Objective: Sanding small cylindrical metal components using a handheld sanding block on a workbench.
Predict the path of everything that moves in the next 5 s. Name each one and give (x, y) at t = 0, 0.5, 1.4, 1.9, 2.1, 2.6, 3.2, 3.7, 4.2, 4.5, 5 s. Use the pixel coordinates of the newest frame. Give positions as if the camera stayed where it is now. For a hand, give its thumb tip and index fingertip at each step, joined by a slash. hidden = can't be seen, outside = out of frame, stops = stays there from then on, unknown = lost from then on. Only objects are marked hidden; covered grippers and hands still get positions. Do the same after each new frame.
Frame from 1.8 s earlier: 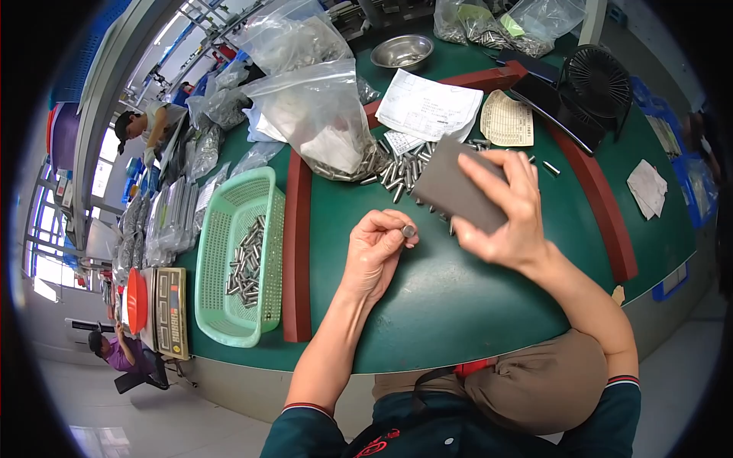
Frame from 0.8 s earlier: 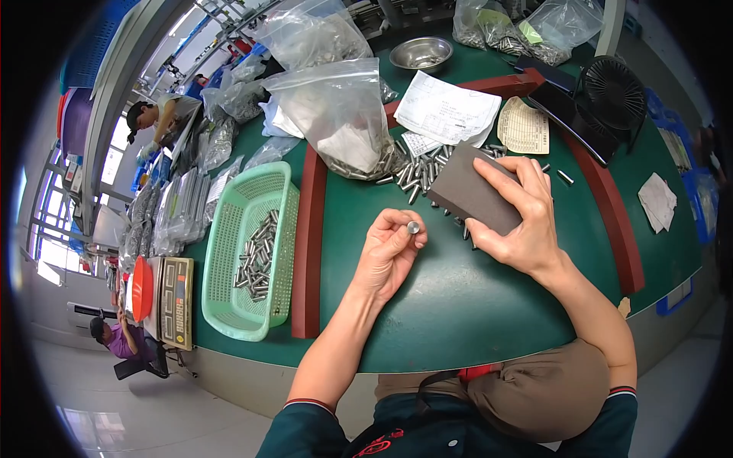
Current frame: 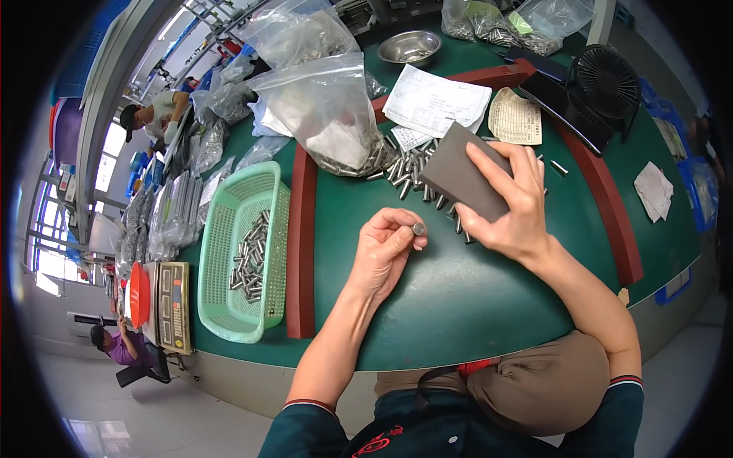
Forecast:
dark gray sanding block: (470, 174) (478, 173) (472, 168) (449, 220) (458, 185) (428, 244) (479, 168) (467, 181) (441, 237) (445, 224) (485, 174)
small steel pin: (418, 229) (406, 224) (422, 242) (416, 238) (413, 236) (411, 232) (409, 227) (403, 221) (399, 221) (397, 220) (393, 220)
left hand: (402, 236)/(407, 219) (398, 226)/(400, 225) (407, 230)/(416, 243) (400, 221)/(412, 228) (403, 222)/(417, 223) (405, 219)/(418, 220) (396, 214)/(402, 232) (389, 210)/(399, 222) (402, 209)/(409, 215) (396, 213)/(405, 217) (377, 212)/(391, 223)
right hand: (454, 225)/(455, 160) (471, 209)/(477, 149) (461, 220)/(459, 158) (457, 257)/(444, 200) (458, 233)/(454, 173) (435, 263)/(422, 205) (476, 201)/(480, 141) (463, 221)/(461, 161) (454, 261)/(431, 206) (457, 246)/(436, 189) (484, 207)/(486, 149)

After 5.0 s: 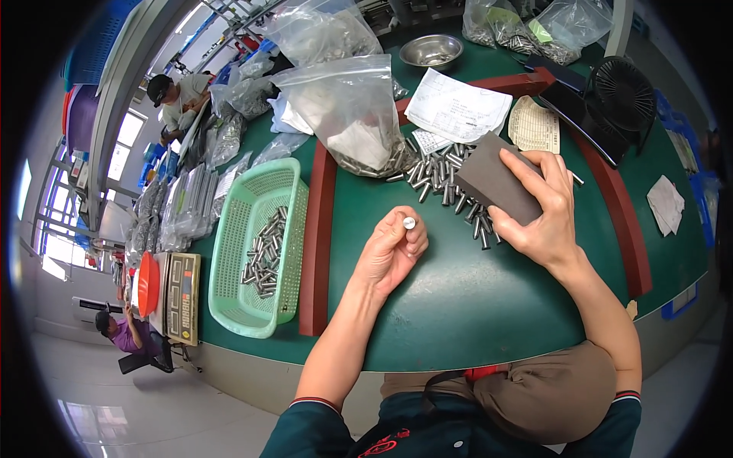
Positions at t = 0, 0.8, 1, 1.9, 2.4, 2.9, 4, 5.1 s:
dark gray sanding block: (502, 181) (512, 176) (510, 172) (514, 176) (514, 178) (503, 186) (492, 180) (516, 169)
small steel pin: (409, 223) (430, 235) (431, 226) (432, 222) (430, 215) (433, 215) (459, 229) (456, 230)
left hand: (394, 215)/(407, 226) (416, 229)/(421, 227) (420, 226)/(421, 214) (431, 224)/(429, 215) (432, 224)/(436, 203) (436, 229)/(437, 209) (456, 245)/(463, 229) (453, 246)/(459, 228)
right hand: (499, 214)/(503, 156) (504, 209)/(509, 153) (509, 206)/(515, 147) (512, 207)/(516, 149) (512, 207)/(513, 150) (504, 221)/(502, 161) (491, 213)/(491, 154) (509, 199)/(515, 143)

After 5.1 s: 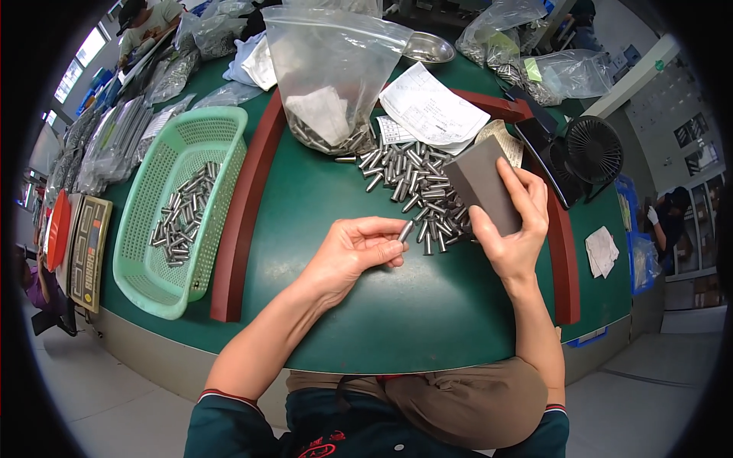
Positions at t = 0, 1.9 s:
left hand: (400, 248)/(407, 230) (388, 231)/(409, 215)

